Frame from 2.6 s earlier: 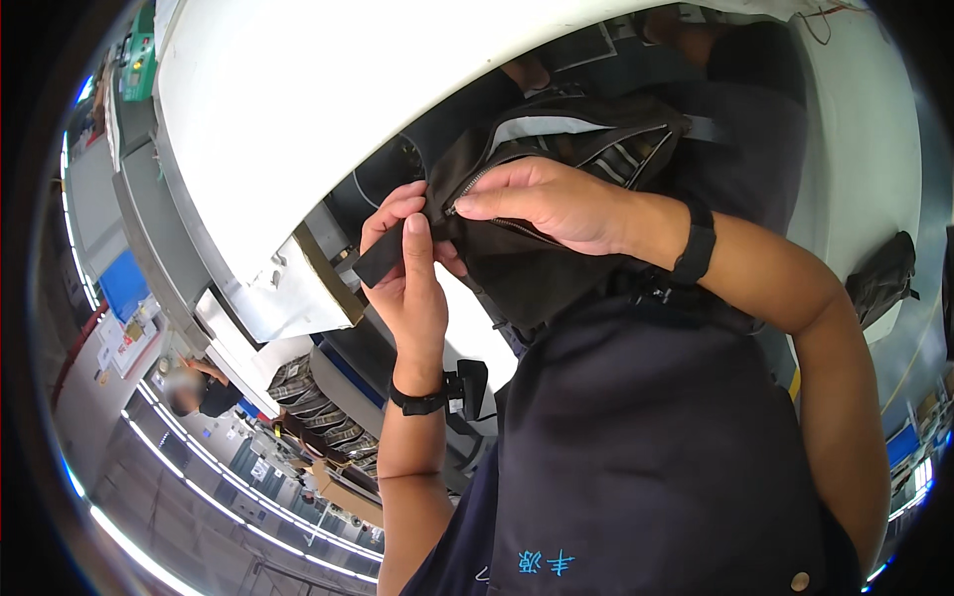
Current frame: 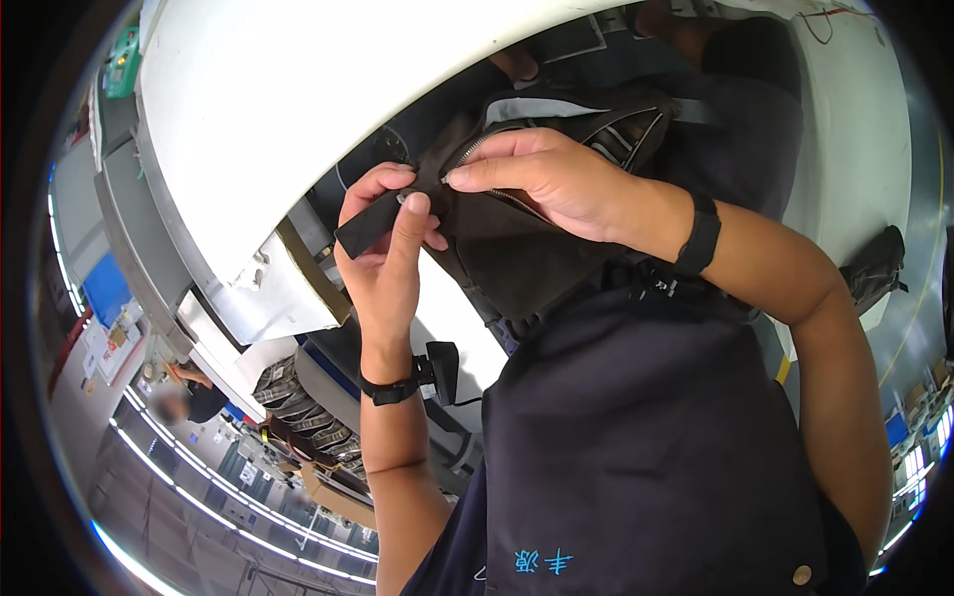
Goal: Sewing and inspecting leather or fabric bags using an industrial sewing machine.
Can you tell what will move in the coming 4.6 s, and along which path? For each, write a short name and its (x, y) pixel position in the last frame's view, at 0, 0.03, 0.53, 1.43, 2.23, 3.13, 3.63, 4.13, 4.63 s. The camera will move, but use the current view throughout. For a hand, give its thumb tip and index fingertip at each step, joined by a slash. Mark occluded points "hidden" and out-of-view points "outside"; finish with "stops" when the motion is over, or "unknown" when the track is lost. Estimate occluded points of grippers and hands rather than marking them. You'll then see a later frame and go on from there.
dark zippered fabric bag: (534, 197) (534, 196) (535, 197) (538, 200) (543, 210) (552, 208) stops
left hand: (418, 198)/(405, 179) (421, 198)/(407, 178) (413, 196)/(406, 174) (415, 221)/(408, 199) (452, 223)/(440, 207) (452, 229)/(442, 211) (463, 225)/(452, 207) (479, 233)/(463, 208) (470, 224)/(462, 201)
right hand: (459, 175)/(440, 184) (461, 170)/(441, 179) (475, 210)/(453, 194) (466, 219)/(453, 231) (491, 240)/(481, 237) (491, 243)/(489, 242) (498, 235)/(501, 238) (491, 222)/(506, 237) (506, 232)/(517, 229)

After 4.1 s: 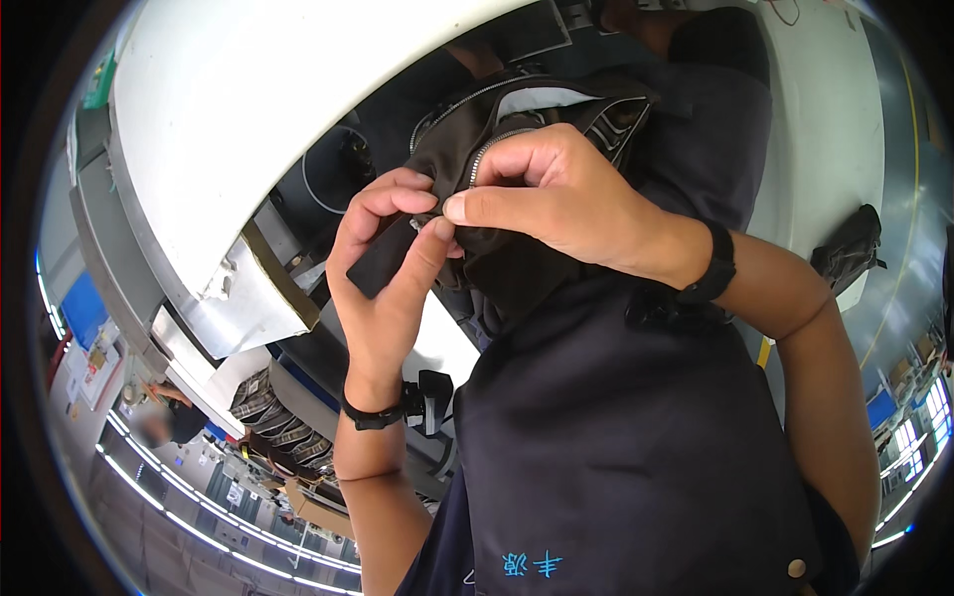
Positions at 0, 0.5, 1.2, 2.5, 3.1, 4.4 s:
dark zippered fabric bag: (522, 186) (523, 187) (528, 183) hidden outside hidden
right hand: (454, 208)/(471, 224) (471, 219)/(483, 216) (472, 205)/(489, 218) unknown

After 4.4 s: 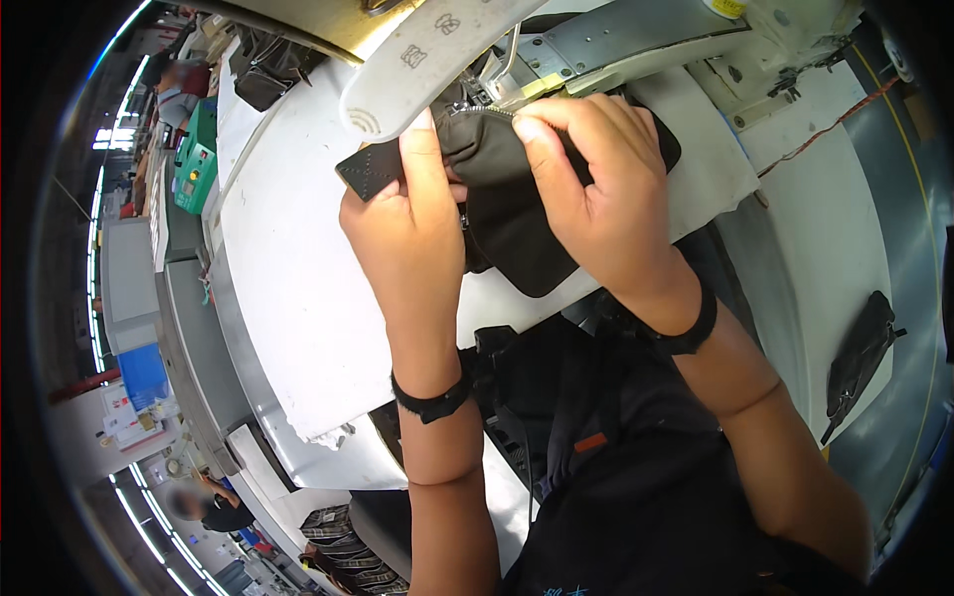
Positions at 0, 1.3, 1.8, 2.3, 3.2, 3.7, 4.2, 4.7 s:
dark zippered fabric bag: (529, 182) (536, 166) (543, 165) (539, 167) (553, 176) (560, 178) (550, 177) (553, 177)
left hand: (419, 120)/(432, 112) (430, 140)/(417, 105) (443, 136)/(437, 103) (451, 119)/(444, 109) (466, 153)/(438, 108) (463, 150)/(438, 104) (440, 150)/(404, 117) (439, 143)/(425, 123)
right hand: (529, 132)/(534, 127) (520, 152)/(534, 153) (552, 143)/(561, 142) (544, 124)/(558, 125) (547, 115)/(557, 119) (517, 71)/(524, 59) (520, 71)/(507, 63) (493, 67)/(501, 64)

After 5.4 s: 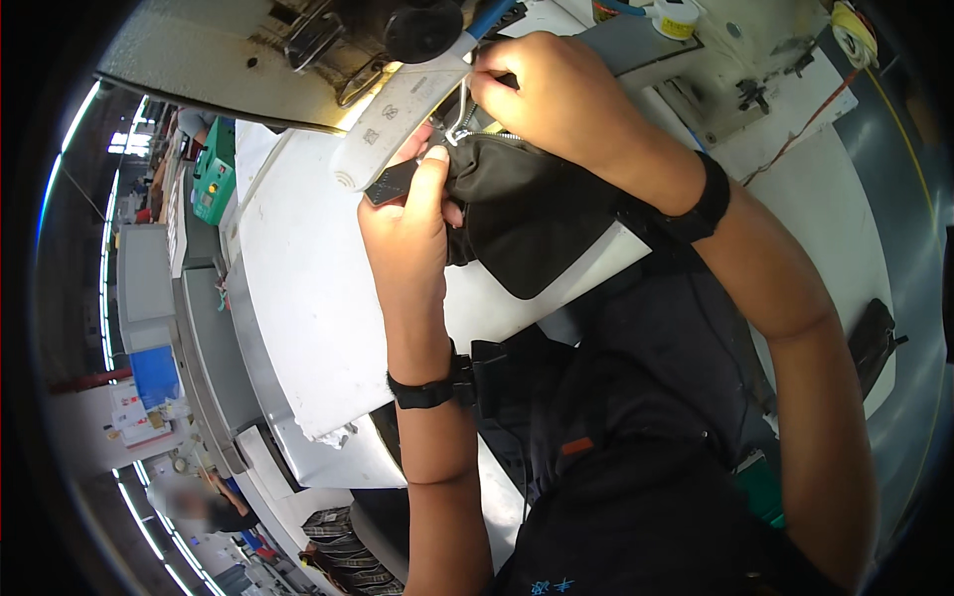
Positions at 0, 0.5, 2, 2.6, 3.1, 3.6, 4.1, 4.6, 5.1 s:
dark zippered fabric bag: (529, 194) (529, 193) (548, 217) (548, 209) (552, 195) (549, 198) (548, 198) (553, 206) (550, 208)
left hand: (438, 155)/(429, 131) (434, 143)/(432, 125) (440, 152)/(433, 138) (442, 155)/(438, 144) (450, 161)/(437, 143) (454, 158)/(441, 136) (453, 155)/(442, 136) (444, 158)/(430, 139) (416, 149)/(427, 147)
right hand: (480, 81)/(486, 84) (481, 76)/(489, 74) (512, 132)/(510, 120) (529, 139)/(495, 126) (496, 123)/(483, 123) stops

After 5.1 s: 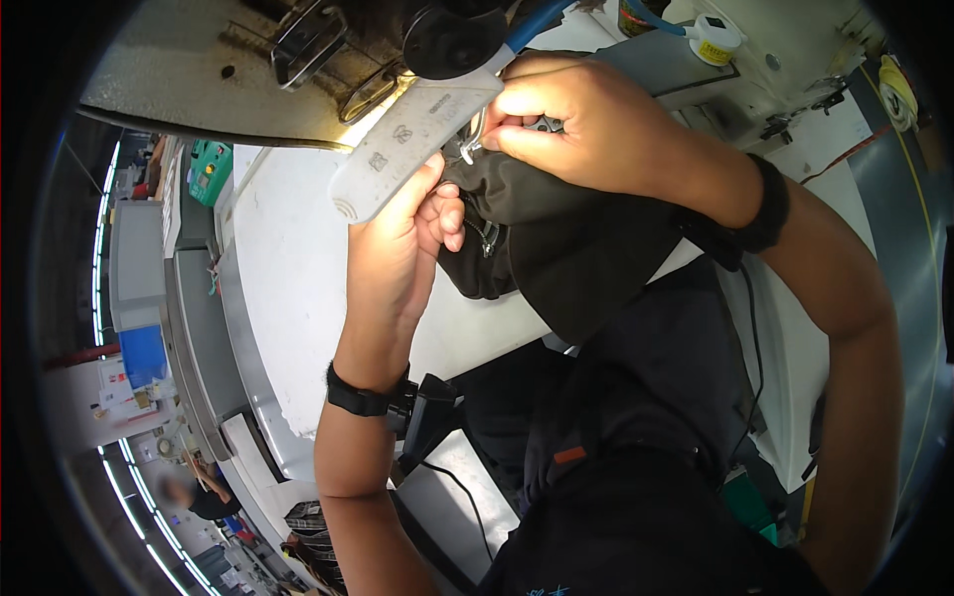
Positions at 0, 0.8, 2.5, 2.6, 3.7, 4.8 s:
left hand: (424, 155)/(436, 152) (464, 161)/(454, 148) (467, 160)/(457, 155) (467, 160)/(456, 155) (469, 161)/(462, 152) (453, 159)/(451, 152)

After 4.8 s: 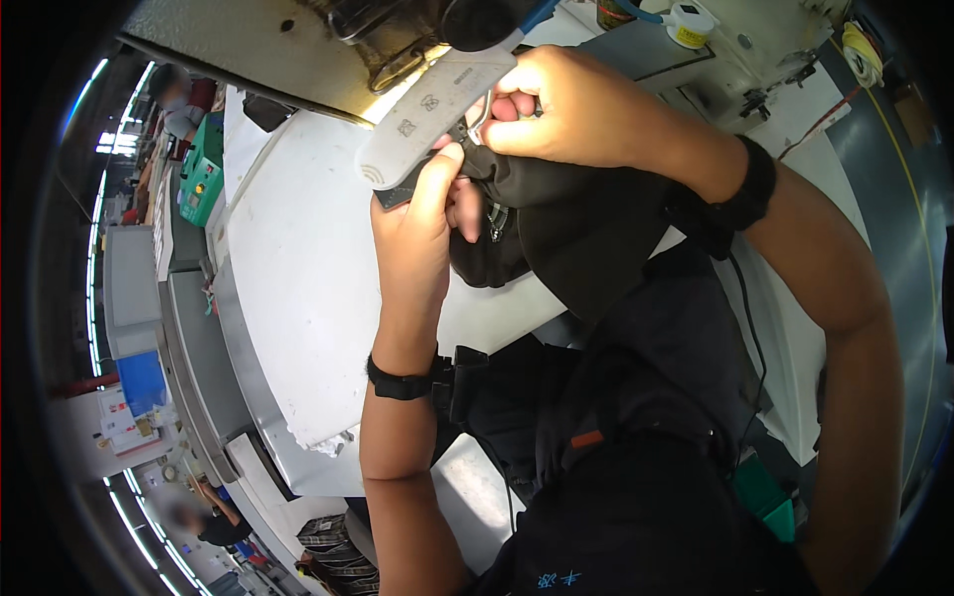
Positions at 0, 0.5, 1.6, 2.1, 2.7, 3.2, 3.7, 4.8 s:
left hand: (454, 149)/(450, 143) (444, 145)/(449, 152) (460, 160)/(450, 145) (477, 158)/(456, 140) (473, 154)/(456, 132) (483, 153)/(457, 136) (484, 153)/(454, 140) (462, 149)/(450, 137)
right hand: (493, 137)/(495, 123) (506, 130)/(507, 128) (502, 129)/(496, 124) (507, 131)/(504, 125) (503, 120)/(503, 116) stops

